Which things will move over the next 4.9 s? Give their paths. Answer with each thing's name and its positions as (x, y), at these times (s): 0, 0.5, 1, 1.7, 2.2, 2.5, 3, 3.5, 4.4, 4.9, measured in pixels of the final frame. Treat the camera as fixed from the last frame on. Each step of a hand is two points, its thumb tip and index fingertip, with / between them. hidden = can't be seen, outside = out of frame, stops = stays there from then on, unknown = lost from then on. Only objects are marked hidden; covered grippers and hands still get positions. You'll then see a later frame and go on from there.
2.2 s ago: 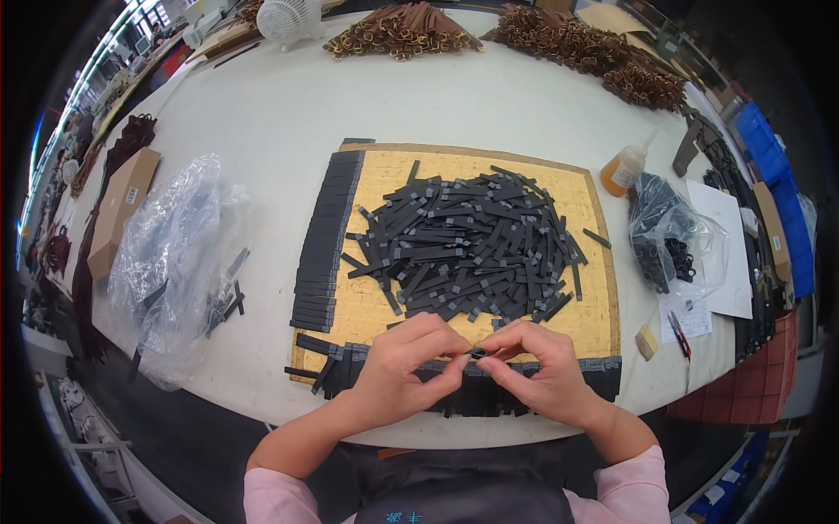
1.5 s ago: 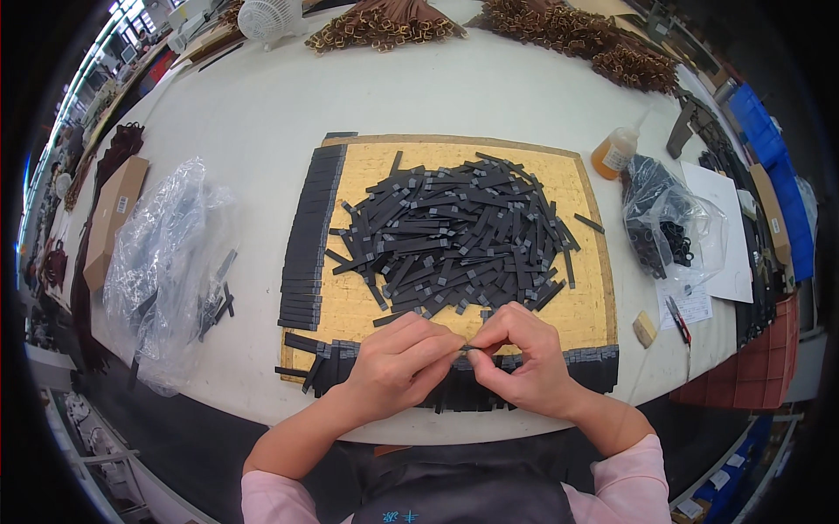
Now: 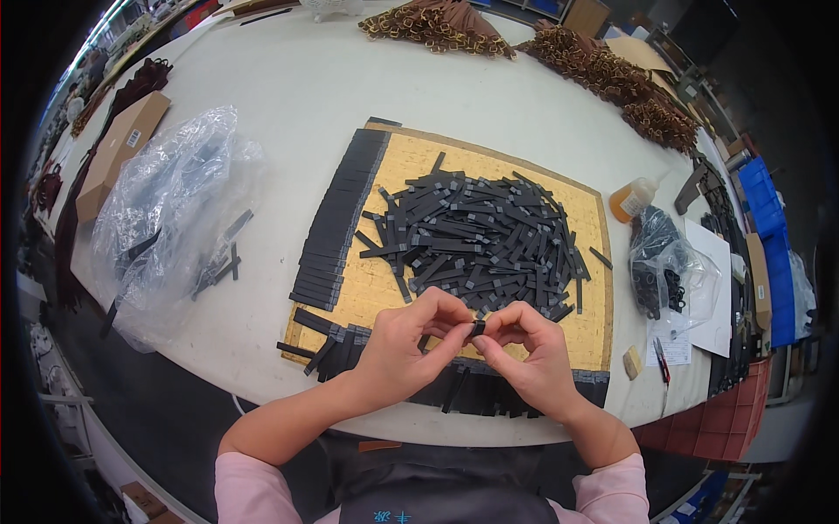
black strip with grey ends, formed into a loop: (477, 326) (472, 329) (466, 325) (467, 320) (469, 325) (474, 323) (467, 320) (469, 317) (476, 331) (465, 356)
left hand: (465, 331)/(470, 317) (463, 334)/(463, 328) (461, 328)/(456, 328) (461, 319)/(457, 324) (466, 330)/(463, 321) (466, 326)/(466, 323) (459, 315)/(464, 318) (465, 325)/(461, 320) (476, 345)/(476, 321) (475, 370)/(460, 359)
right hand: (478, 343)/(486, 333) (477, 339)/(485, 331) (469, 335)/(478, 329) (472, 333)/(480, 329) (462, 336)/(476, 318) (465, 333)/(479, 319) (468, 333)/(476, 312) (468, 337)/(474, 313) (487, 322)/(483, 331) (474, 350)/(470, 357)

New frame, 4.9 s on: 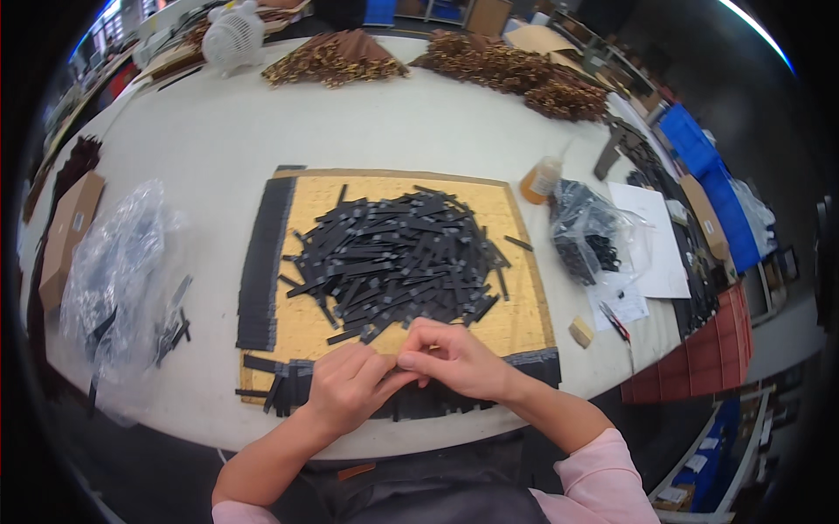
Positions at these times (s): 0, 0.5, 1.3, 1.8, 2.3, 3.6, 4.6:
black strip with grey ends, formed into a loop: (254, 347) (254, 347) (259, 347) (256, 348) (259, 347) (396, 333) (404, 335)
left hand: (412, 377)/(392, 369) (378, 344)/(373, 336) (253, 344)/(242, 354) (238, 343)/(236, 353) (243, 342)/(240, 350) (395, 343)/(399, 321) (393, 346)/(399, 330)
right hand: (402, 358)/(403, 365) (615, 236)/(612, 237) (276, 343)/(266, 339) (275, 341)/(268, 338) (285, 342)/(268, 338) (418, 342)/(421, 328) (414, 343)/(400, 331)

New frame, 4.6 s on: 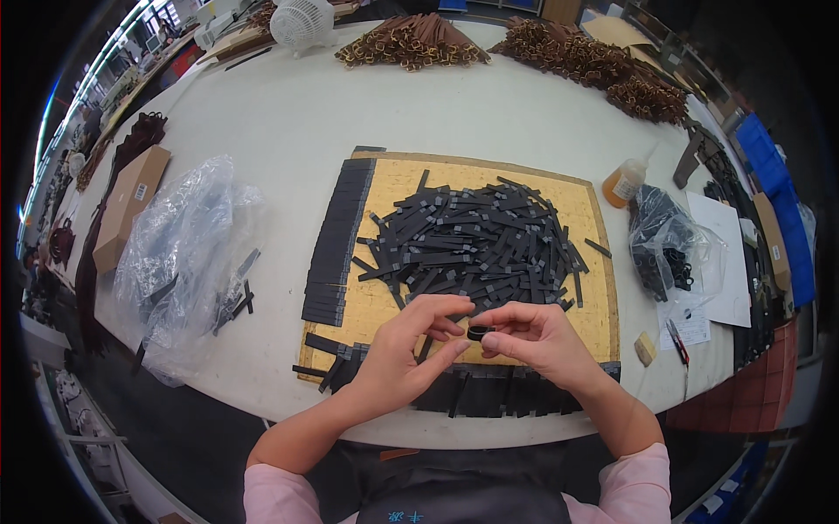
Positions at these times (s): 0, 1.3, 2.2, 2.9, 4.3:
black strip with grey ends, formed into a loop: (478, 333) (467, 344) (465, 338) (462, 338) (469, 347)
left hand: (466, 342)/(474, 326) (461, 342)/(459, 344) (458, 342)/(454, 342) (456, 339)/(451, 341) (462, 352)/(462, 347)
right hand: (486, 341)/(473, 326) (486, 340)/(469, 336) (470, 346)/(475, 338) (467, 337)/(475, 341) (477, 350)/(488, 346)

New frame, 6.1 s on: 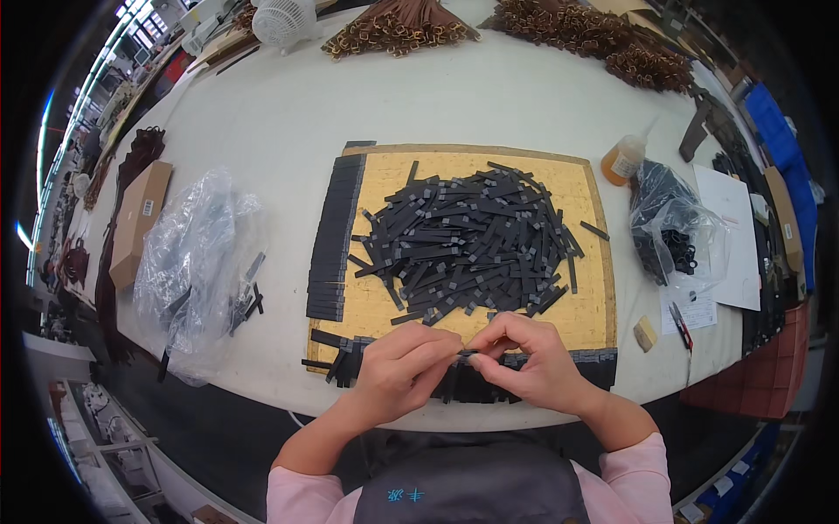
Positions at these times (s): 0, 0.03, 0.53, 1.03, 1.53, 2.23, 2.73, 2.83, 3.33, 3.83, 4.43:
black strip with grey ends, formed into a loop: (465, 352) (466, 351) (470, 334) (469, 325) (466, 329) (464, 317) stops
left hand: (448, 356)/(457, 345) (448, 355)/(457, 344) (447, 334)/(456, 323) (456, 330)/(461, 320) (456, 332)/(461, 320) (453, 326)/(455, 315) (451, 324)/(454, 317) (452, 325)/(455, 318) (455, 319)/(455, 317) stops
right hand: (476, 361)/(477, 349) (476, 359)/(477, 348) (475, 346)/(480, 330) (469, 327)/(470, 325) (471, 323)/(467, 327) (468, 328)/(474, 318) (462, 321)/(467, 319) (468, 318)/(472, 315) stops

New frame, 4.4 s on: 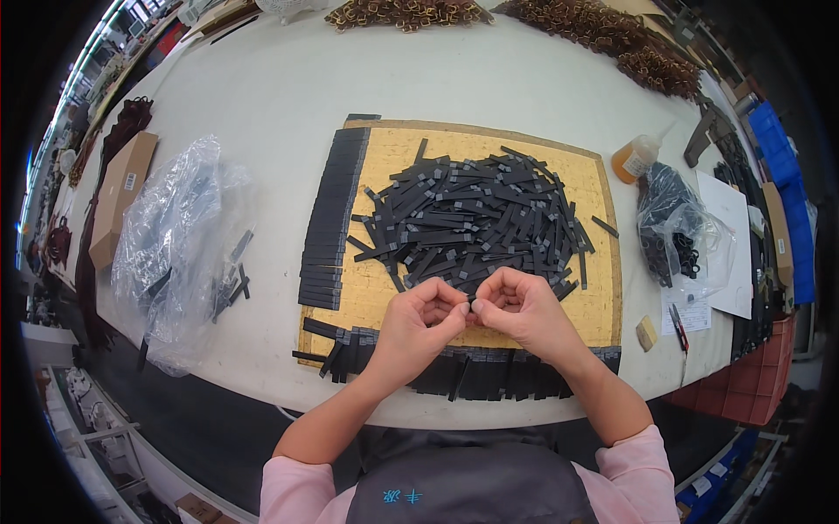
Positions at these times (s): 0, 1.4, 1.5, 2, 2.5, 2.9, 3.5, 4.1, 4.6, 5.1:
black strip with grey ends, formed into a loop: (471, 304) (508, 283) (502, 288) (499, 306) (483, 316) (461, 311) (482, 298) (489, 294) (489, 295) hidden
left hand: (466, 309)/(463, 307) (499, 302)/(495, 288) (505, 301)/(503, 274) (505, 317)/(491, 295) (493, 330)/(475, 308) (476, 321)/(461, 304) (482, 311)/(479, 284) (476, 311)/(476, 298) (479, 311)/(479, 301) (492, 322)/(497, 311)
right hand: (475, 307)/(481, 304) (521, 276)/(511, 276) (517, 277)/(502, 282) (513, 290)/(494, 305) (490, 316)/(482, 322) (468, 306)/(467, 317) (490, 305)/(489, 297) (488, 306)/(498, 299) (496, 304)/(500, 298) (562, 295)/(568, 288)

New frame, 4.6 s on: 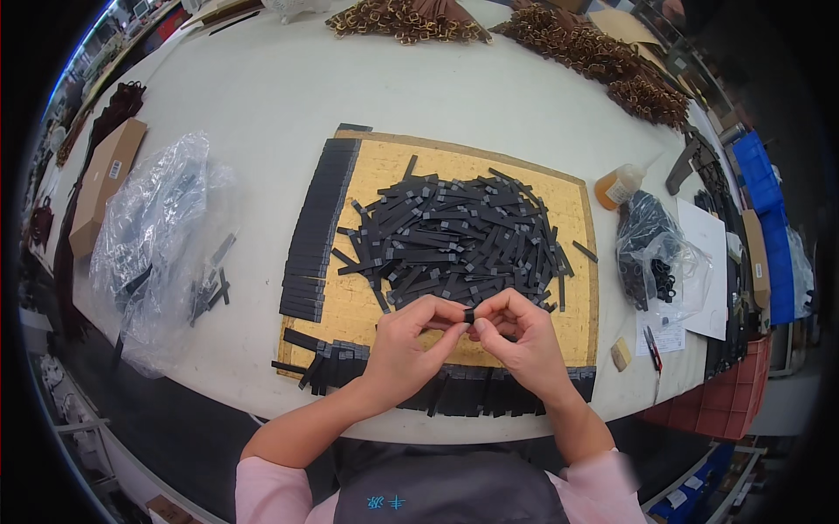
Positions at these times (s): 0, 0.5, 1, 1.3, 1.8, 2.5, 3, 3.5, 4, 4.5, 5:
black strip with grey ends: (300, 314) (300, 314) (300, 314) (296, 311) (269, 324) (482, 324) (461, 330) (455, 329) (468, 339) (453, 345) (455, 342)
left hand: (459, 330)/(459, 321) (472, 342)/(477, 331) (258, 310)/(261, 311) (298, 305)/(286, 313) (249, 313)/(244, 319) (471, 322)/(489, 320) (451, 330)/(458, 316) (440, 335)/(440, 321) (449, 349)/(452, 342) (447, 352)/(444, 344) (446, 347)/(443, 343)
right hand: (476, 324)/(480, 318) (540, 317)/(546, 311) (503, 289)/(505, 285) (319, 317)/(307, 309) (311, 313)/(312, 313) (531, 297)/(502, 313) (466, 339)/(458, 315) (461, 341)/(461, 319) (464, 351)/(468, 334) (468, 359)/(460, 344) (464, 352)/(460, 337)

